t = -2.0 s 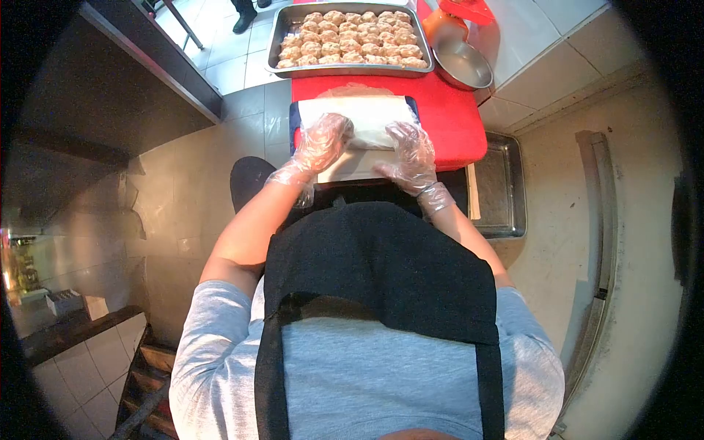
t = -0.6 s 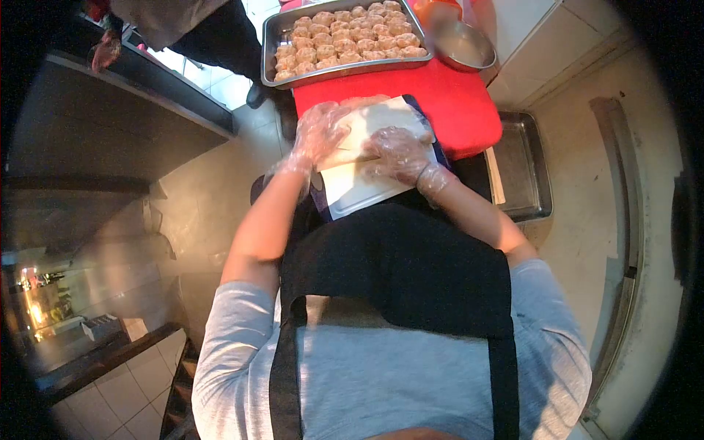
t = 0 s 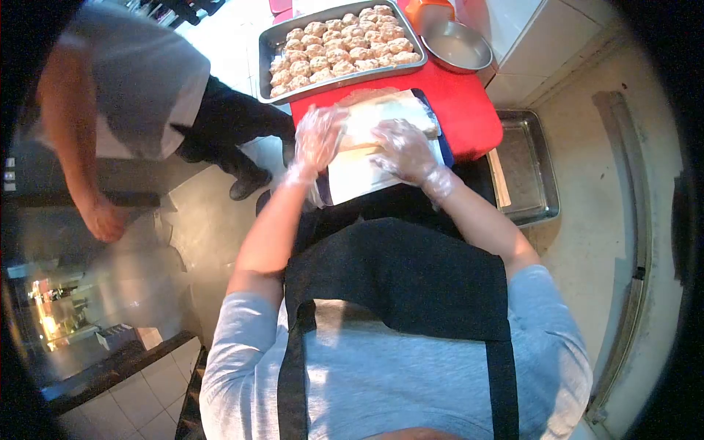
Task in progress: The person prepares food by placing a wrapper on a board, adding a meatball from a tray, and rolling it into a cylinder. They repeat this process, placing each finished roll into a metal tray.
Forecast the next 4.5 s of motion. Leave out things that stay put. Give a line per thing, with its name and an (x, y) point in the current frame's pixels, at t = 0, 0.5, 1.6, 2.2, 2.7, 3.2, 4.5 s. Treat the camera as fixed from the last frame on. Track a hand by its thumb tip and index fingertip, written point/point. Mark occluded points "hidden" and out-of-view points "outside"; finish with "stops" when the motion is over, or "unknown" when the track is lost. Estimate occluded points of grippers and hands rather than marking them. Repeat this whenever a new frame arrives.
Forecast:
pale spring roll wrapper with meat filling: (372, 130) (377, 128) (379, 126) (381, 127) (381, 130) (386, 133) (380, 133)
left hand: (340, 126)/(347, 115) (348, 119)/(357, 110) (376, 115)/(390, 103) (386, 119)/(391, 102) (374, 118)/(394, 102) (369, 117)/(384, 107) (375, 117)/(383, 107)
right hand: (373, 164)/(371, 131) (344, 155)/(341, 141) (374, 149)/(379, 141) (367, 155)/(369, 147) (382, 157)/(382, 145) (408, 151)/(395, 121) (382, 160)/(382, 148)

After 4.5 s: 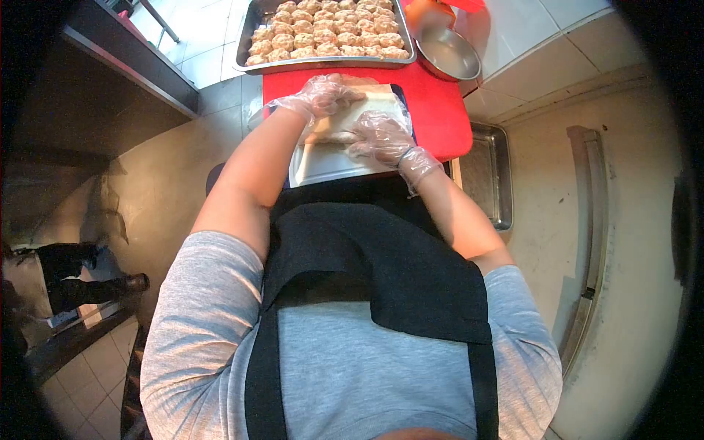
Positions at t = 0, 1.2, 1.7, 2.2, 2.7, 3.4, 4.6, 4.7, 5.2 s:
left hand: (350, 104)/(359, 96) (365, 96)/(351, 99) (349, 104)/(364, 94) (347, 103)/(365, 95) (344, 102)/(362, 93) (343, 102)/(355, 95) (351, 154)/(346, 144) (349, 155)/(348, 142) (312, 152)/(313, 142)
right hand: (350, 149)/(352, 137) (307, 139)/(310, 138) (316, 148)/(315, 138) (330, 147)/(332, 141) (351, 142)/(345, 120) (383, 149)/(377, 126) (361, 143)/(369, 146) (364, 145)/(364, 141) (385, 150)/(384, 139)

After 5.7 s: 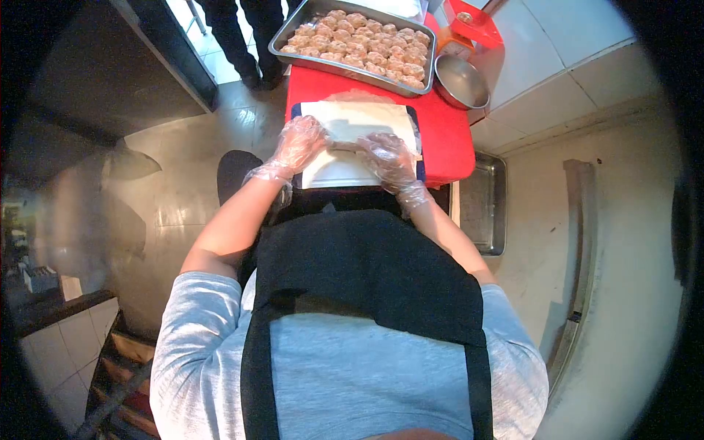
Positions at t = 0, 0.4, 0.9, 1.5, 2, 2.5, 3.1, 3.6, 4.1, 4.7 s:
left hand: (324, 139)/(321, 136) (353, 151)/(357, 143) (359, 147)/(363, 138) (355, 140)/(360, 136) (357, 139)/(363, 131) (358, 138)/(362, 133) (354, 133)/(360, 124) (338, 146)/(354, 138) (342, 148)/(349, 138) (346, 141)/(349, 131)
right hand: (364, 154)/(362, 143) (365, 152)/(364, 139) (370, 148)/(367, 136) (373, 144)/(368, 140) (371, 143)/(364, 134) (370, 139)/(371, 138) (372, 135)/(369, 127) (381, 152)/(379, 145) (370, 154)/(367, 143) (370, 147)/(368, 140)

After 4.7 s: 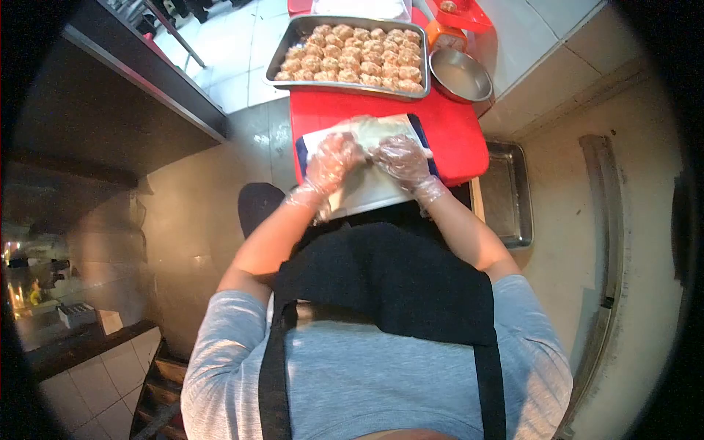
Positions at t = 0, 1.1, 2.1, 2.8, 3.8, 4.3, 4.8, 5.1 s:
pale spring roll wrapper with meat filling: (367, 151) (365, 165) (365, 159) (364, 153) (357, 145) (354, 146) stops
left hand: (354, 160)/(355, 149) (342, 194)/(353, 175) (362, 196)/(371, 176) (371, 192)/(375, 162) (372, 208)/(373, 157) stops
right hand: (378, 162)/(375, 156) (398, 184)/(391, 174) (388, 178)/(381, 166) (393, 139)/(390, 121) (363, 126)/(360, 105) (347, 152)/(336, 130) (371, 137)/(364, 115) (345, 135)/(337, 126)

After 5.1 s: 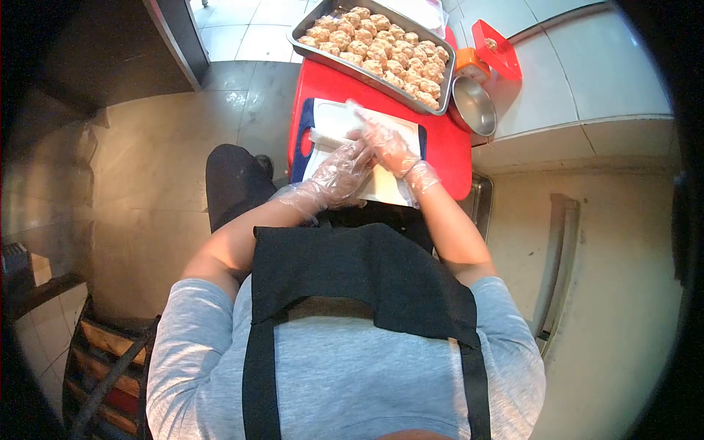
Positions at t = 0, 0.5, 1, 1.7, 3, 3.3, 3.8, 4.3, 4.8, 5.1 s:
pale spring roll wrapper with meat filling: (361, 136) (361, 135) (365, 139) (369, 140) (369, 133) (371, 128) (386, 122) (429, 103) (425, 129) (437, 138)
left hand: (360, 202)/(374, 158) (362, 203)/(376, 157) (361, 202)/(378, 156) (366, 192)/(379, 159) (361, 138)/(359, 129) (355, 128)/(355, 120) (366, 113)/(365, 107) (461, 96)/(441, 101) (471, 144)/(459, 144) (473, 157)/(458, 150)
right hand: (364, 126)/(354, 113) (381, 134)/(378, 108) (398, 163)/(394, 146) (404, 167)/(410, 148) (381, 147)/(380, 138) (384, 144)/(383, 135) (409, 141)/(412, 131) (417, 149)/(398, 141) (381, 161)/(375, 154) (478, 157)/(487, 108)

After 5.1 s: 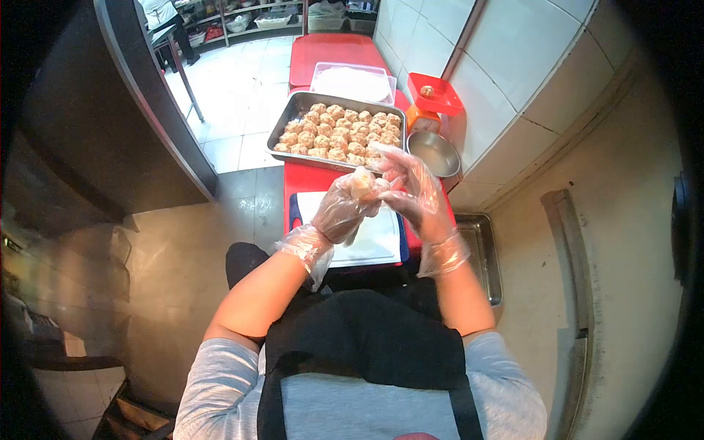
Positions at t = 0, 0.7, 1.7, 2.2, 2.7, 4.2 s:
pale spring roll wrapper with meat filling: (360, 195) (346, 204) (347, 213) (353, 211) (354, 208) (368, 183)
left hand: (390, 197)/(383, 198) (382, 212)/(379, 193) (382, 213)/(383, 209) (383, 217)/(377, 215) (383, 209)/(367, 204) (361, 196)/(339, 156)
right hand: (383, 195)/(385, 156) (363, 196)/(360, 192) (396, 213)/(368, 195) (368, 215)/(358, 200) (351, 244)/(356, 202) (355, 199)/(350, 189)

